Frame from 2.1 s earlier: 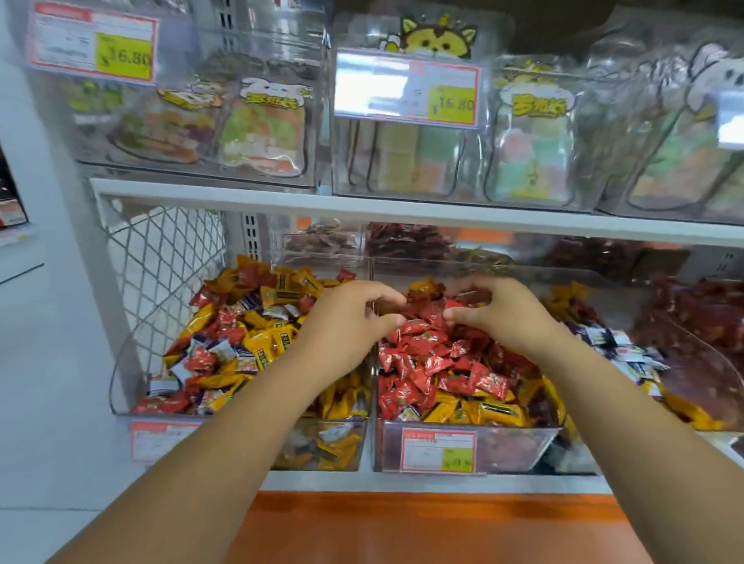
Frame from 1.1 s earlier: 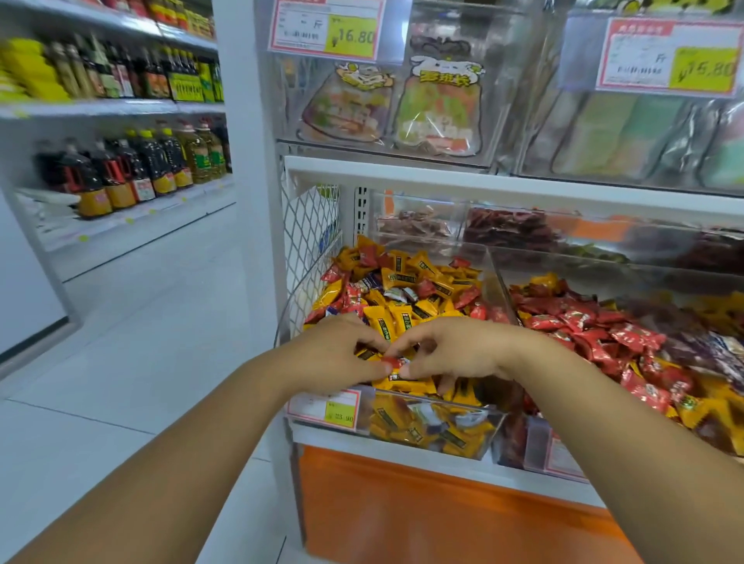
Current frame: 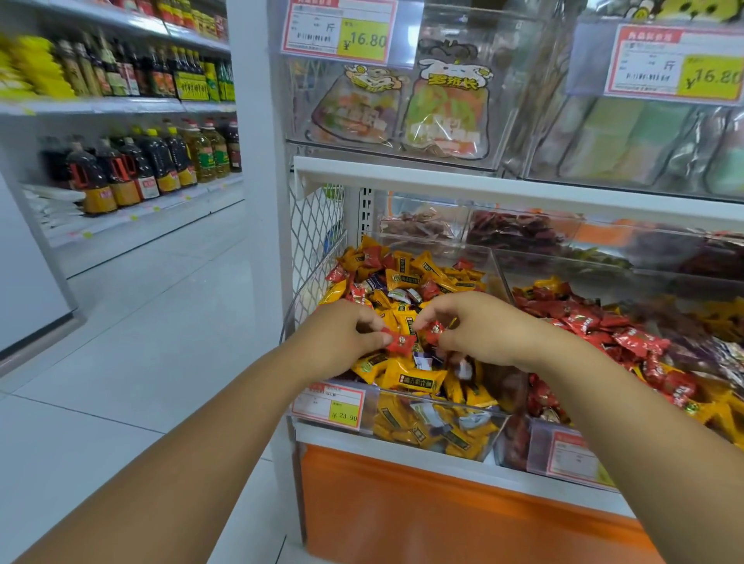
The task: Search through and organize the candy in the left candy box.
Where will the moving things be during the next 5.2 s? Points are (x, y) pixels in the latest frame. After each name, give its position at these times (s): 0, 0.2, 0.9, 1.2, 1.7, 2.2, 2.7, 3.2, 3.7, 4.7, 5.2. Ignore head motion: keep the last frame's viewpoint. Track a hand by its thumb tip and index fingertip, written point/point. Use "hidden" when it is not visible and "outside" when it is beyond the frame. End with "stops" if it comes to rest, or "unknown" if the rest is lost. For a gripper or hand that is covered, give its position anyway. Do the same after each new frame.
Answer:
white and blue wrapped candies: hidden hidden (437, 356) (427, 362) (383, 324) (363, 305) (344, 295) (389, 281) (437, 267) hidden hidden
white and blue wrapped candy: hidden hidden hidden hidden hidden hidden (397, 302) (448, 300) (509, 280) outside hidden
left hand: (395, 336)/(389, 344) (403, 325)/(398, 333) (431, 356)/(433, 345) (426, 361)/(418, 362) (378, 321)/(367, 328) (364, 306)/(353, 311) (355, 287)/(367, 291) (373, 281)/(355, 275) (463, 268)/(458, 252) outside (626, 306)/(658, 289)
right hand: (433, 336)/(410, 329) (410, 344)/(399, 326) (551, 291)/(545, 271) (486, 303)/(477, 298) (436, 336)/(419, 331) (415, 297)/(416, 289) (402, 309)/(398, 295) (439, 310)/(440, 296) (503, 274)/(507, 255) outside (728, 314)/(714, 299)

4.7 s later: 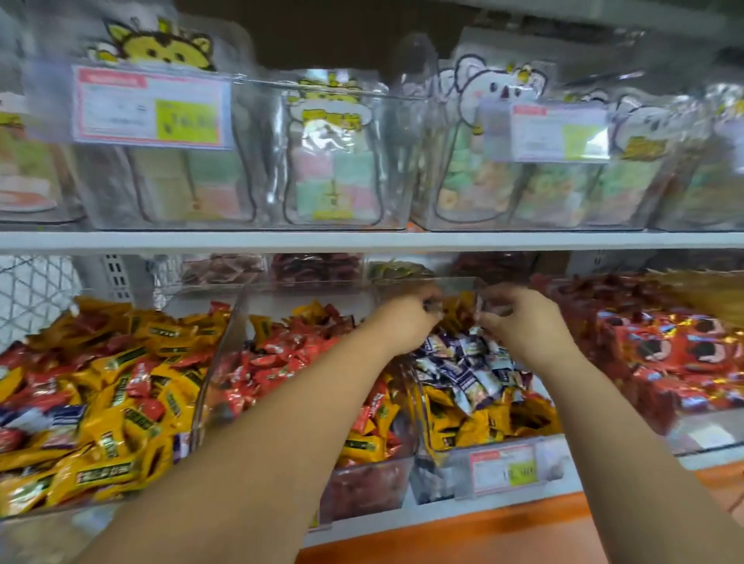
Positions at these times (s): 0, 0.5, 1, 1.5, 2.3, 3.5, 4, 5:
white and blue wrapped candies: hidden hidden hidden (65, 418) (59, 432) (86, 418) (379, 333) hidden
white and blue wrapped candy: hidden hidden hidden hidden hidden outside (290, 325) hidden
left hand: (443, 310)/(446, 296) (279, 338)/(303, 315) outside outside/(15, 424) outside outside (304, 347)/(305, 315) outside
right hand: (473, 315)/(478, 293) (387, 321)/(375, 310) (168, 426)/(163, 434) (51, 415)/(54, 405) (54, 436)/(44, 422) (90, 396)/(68, 395) (382, 322)/(376, 317) (145, 412)/(116, 404)

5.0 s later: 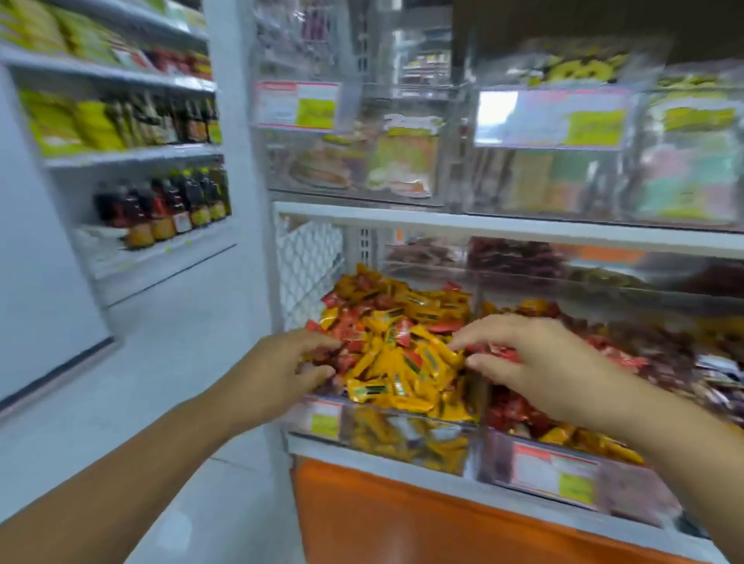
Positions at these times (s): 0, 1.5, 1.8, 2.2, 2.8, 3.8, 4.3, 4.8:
red wrapped candies: hidden (380, 325) (482, 288) hidden hidden hidden hidden hidden
red wrapped candies: hidden hidden hidden (322, 382) (314, 368) (331, 365) (305, 379) (325, 369)
left hand: (331, 369)/(344, 342) (332, 371)/(333, 317) (352, 377)/(353, 328) (326, 391)/(334, 365) (280, 394)/(291, 355) (282, 393)/(297, 357) (283, 394)/(298, 360) (293, 384)/(309, 349)
right hand: (463, 359)/(442, 347) (365, 334)/(353, 323) (462, 300)/(450, 283) (471, 288)/(457, 278) (320, 375)/(299, 365) (335, 365)/(324, 358) (291, 397)/(278, 375) (329, 383)/(315, 376)

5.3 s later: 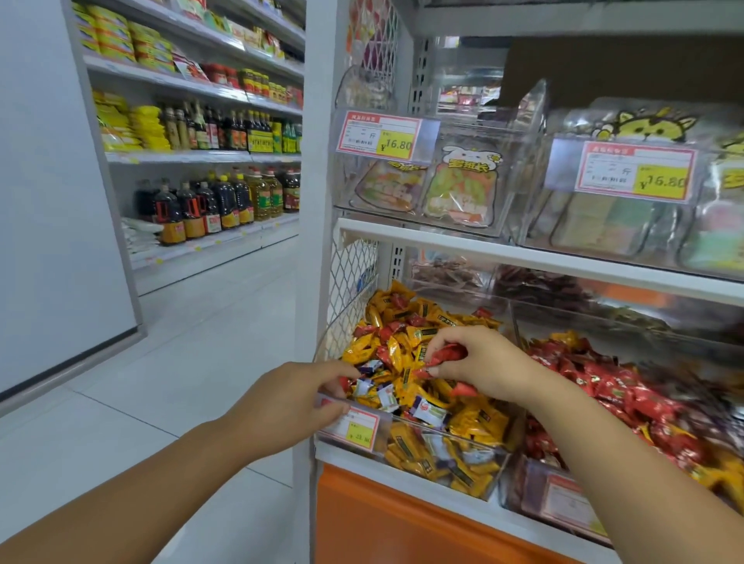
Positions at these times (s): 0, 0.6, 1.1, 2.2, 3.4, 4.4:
red wrapped candies: hidden hidden hidden (388, 339) (388, 346) (410, 347)
left hand: (348, 402)/(365, 370) (369, 418)/(372, 394) (357, 415)/(363, 394) (353, 411)/(364, 386) stops
right hand: (427, 369)/(428, 366) (568, 357)/(571, 339) (427, 345)/(415, 327) (383, 345)/(379, 334) (386, 349)/(380, 321) (396, 359)/(407, 345)

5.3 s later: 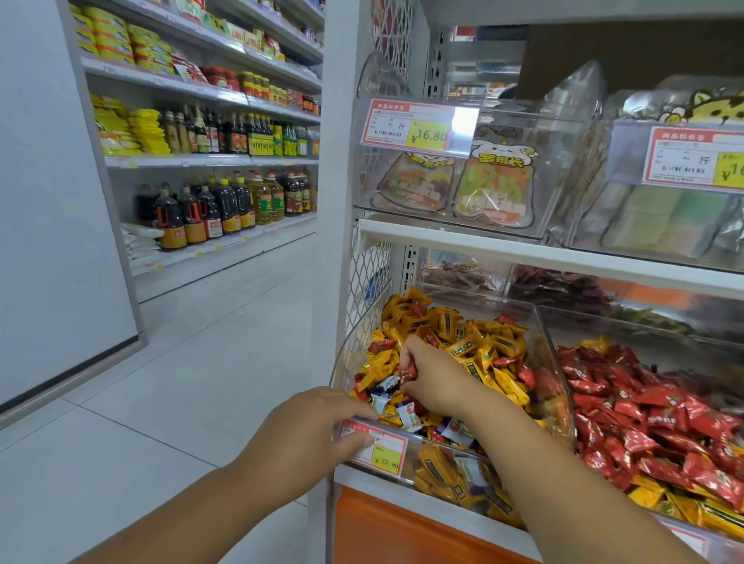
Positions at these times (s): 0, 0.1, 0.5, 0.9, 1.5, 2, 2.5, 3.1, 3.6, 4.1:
red wrapped candies: (408, 371) (407, 371) (418, 346) (382, 359) (605, 332) hidden hidden hidden hidden hidden
red wrapped candies: hidden hidden hidden hidden hidden hidden (430, 359) (420, 334) (412, 315) (574, 320)
right hand: (405, 385)/(402, 368) (403, 386)/(391, 361) (410, 351)/(402, 343) (390, 363)/(374, 344) (598, 346)/(595, 320) (463, 380)/(445, 366) (429, 353)/(415, 337) (416, 335)/(410, 320) (412, 320)/(407, 309) (568, 327)/(559, 320)

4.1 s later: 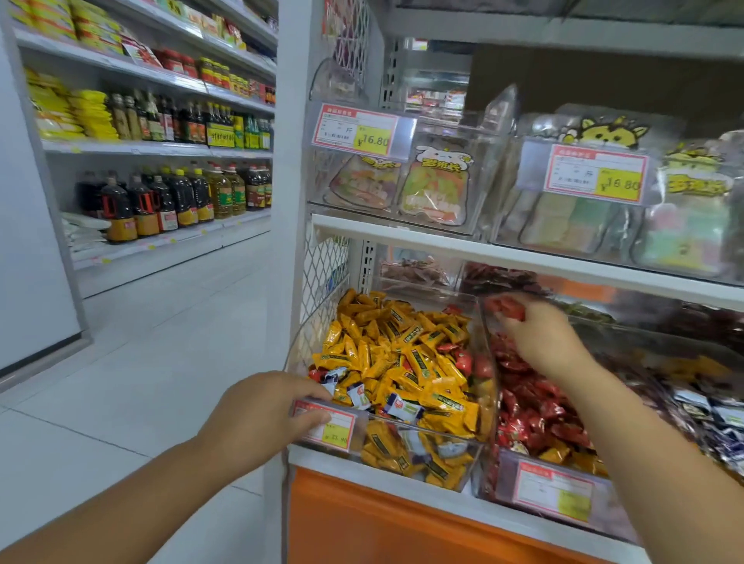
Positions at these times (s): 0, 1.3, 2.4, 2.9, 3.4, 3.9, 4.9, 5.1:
white and blue wrapped candies: (403, 408) (373, 387) (335, 359) (273, 365) (281, 370) (303, 366) (281, 364) (266, 365)
left hand: (330, 409)/(337, 389) (334, 405)/(338, 377) (356, 362)/(358, 357) (295, 356)/(299, 368) (310, 359)/(323, 349) (324, 366)/(316, 366) (299, 355)/(294, 368) (280, 364)/(288, 362)
right hand: (500, 314)/(494, 309) (362, 391)/(359, 386) (360, 357)/(355, 353) (334, 371)/(334, 369) (335, 382)/(335, 370) (351, 364)/(339, 364) (346, 355)/(338, 357) (318, 388)/(304, 377)

